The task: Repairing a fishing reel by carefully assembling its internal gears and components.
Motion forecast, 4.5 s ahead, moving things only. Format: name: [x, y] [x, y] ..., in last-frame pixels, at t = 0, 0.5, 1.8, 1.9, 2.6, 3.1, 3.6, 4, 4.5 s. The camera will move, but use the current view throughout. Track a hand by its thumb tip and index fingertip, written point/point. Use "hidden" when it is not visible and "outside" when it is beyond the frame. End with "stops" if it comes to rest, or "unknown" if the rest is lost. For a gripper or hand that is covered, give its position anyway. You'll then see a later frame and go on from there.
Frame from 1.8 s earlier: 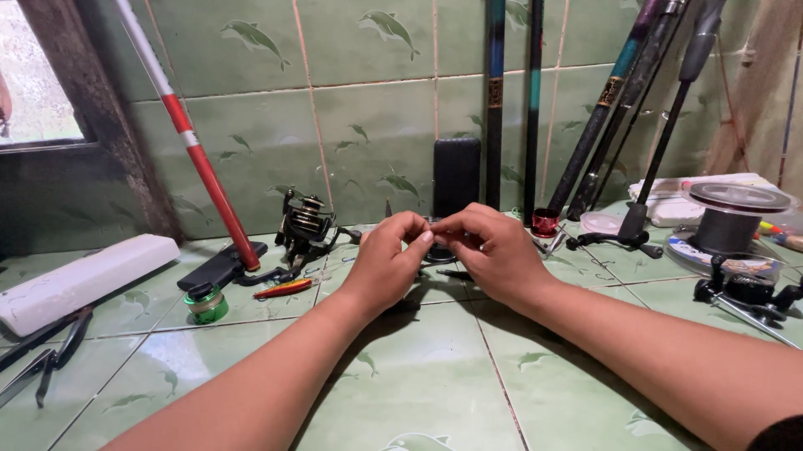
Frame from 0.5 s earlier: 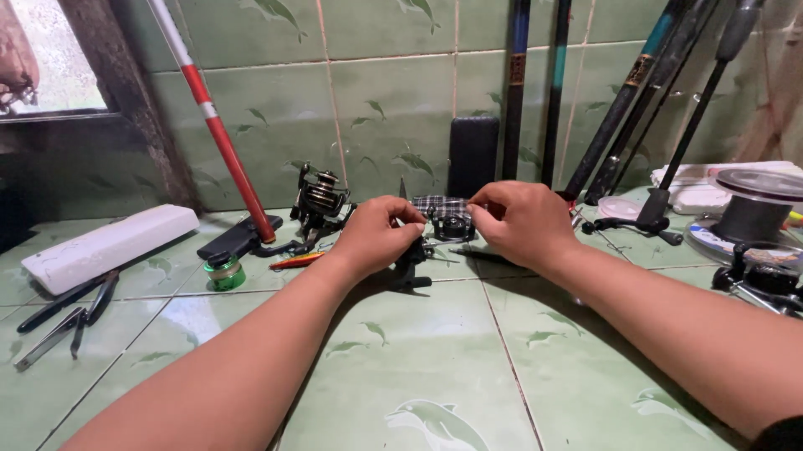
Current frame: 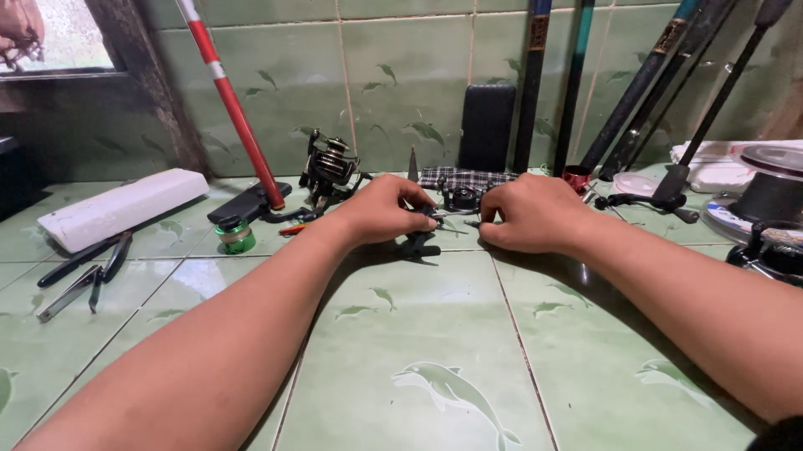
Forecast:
black fishing reel body: [420, 229] [419, 227] [436, 205] [438, 205] [449, 210] [446, 207] [431, 202] [445, 203] [449, 205]
black tweezers: [476, 225] [458, 197] [476, 177] [479, 176] [496, 171] [547, 157] [469, 215] [500, 222] [500, 222]
left hand: [427, 227]/[432, 213] [432, 213]/[436, 195] [439, 197]/[445, 176] [440, 199]/[448, 178] [447, 208]/[445, 183] [438, 208]/[450, 177] [416, 205]/[435, 171] [434, 204]/[451, 172] [444, 204]/[456, 172]
right hand: [484, 229]/[494, 227] [483, 202]/[489, 196] [481, 185]/[476, 177] [482, 185]/[475, 178] [482, 183]/[478, 169] [515, 162]/[495, 161] [480, 225]/[486, 221] [476, 193]/[466, 183] [472, 194]/[462, 187]

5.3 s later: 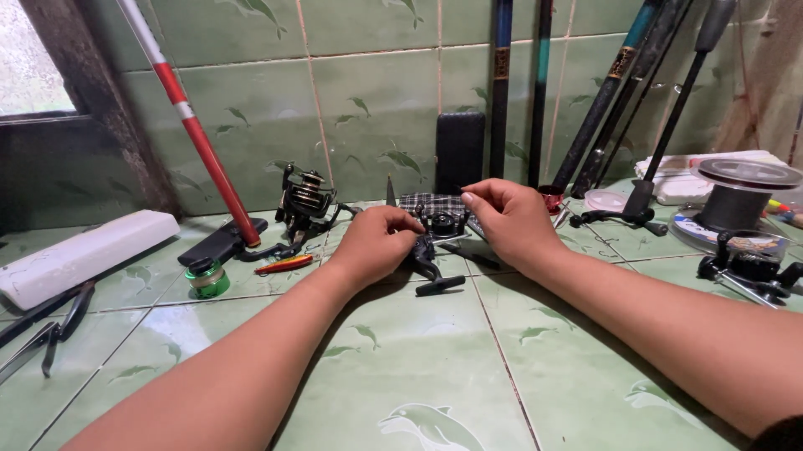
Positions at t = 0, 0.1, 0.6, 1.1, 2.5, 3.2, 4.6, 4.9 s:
small metal gear part: hidden hidden [437, 214] [439, 212] [439, 209] [444, 209] [448, 198] [447, 196]
left hand: [407, 240]/[422, 231] [406, 230]/[419, 222] [428, 217]/[429, 213] [427, 218]/[427, 218] [431, 206]/[434, 209] [436, 210]/[445, 202] [437, 201]/[440, 213] [434, 201]/[437, 203]
right hand: [467, 201]/[460, 194] [462, 205]/[454, 198] [452, 222]/[445, 215] [455, 213]/[448, 208] [453, 218]/[445, 215] [452, 213]/[446, 215] [460, 202]/[451, 193] [461, 202]/[454, 196]

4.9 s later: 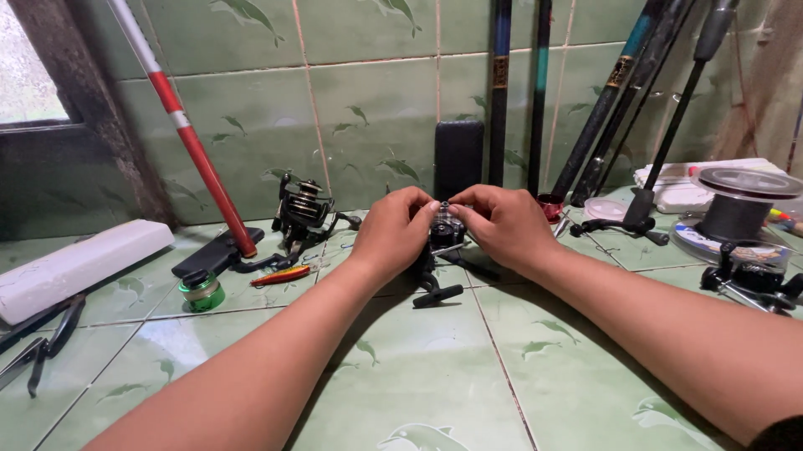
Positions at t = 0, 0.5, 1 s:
small metal gear part: [444, 205] [444, 227] hidden
left hand: [432, 210]/[434, 213] [431, 232]/[431, 228] [414, 220]/[410, 218]
right hand: [458, 211]/[451, 205] [454, 229]/[456, 225] [478, 202]/[476, 200]

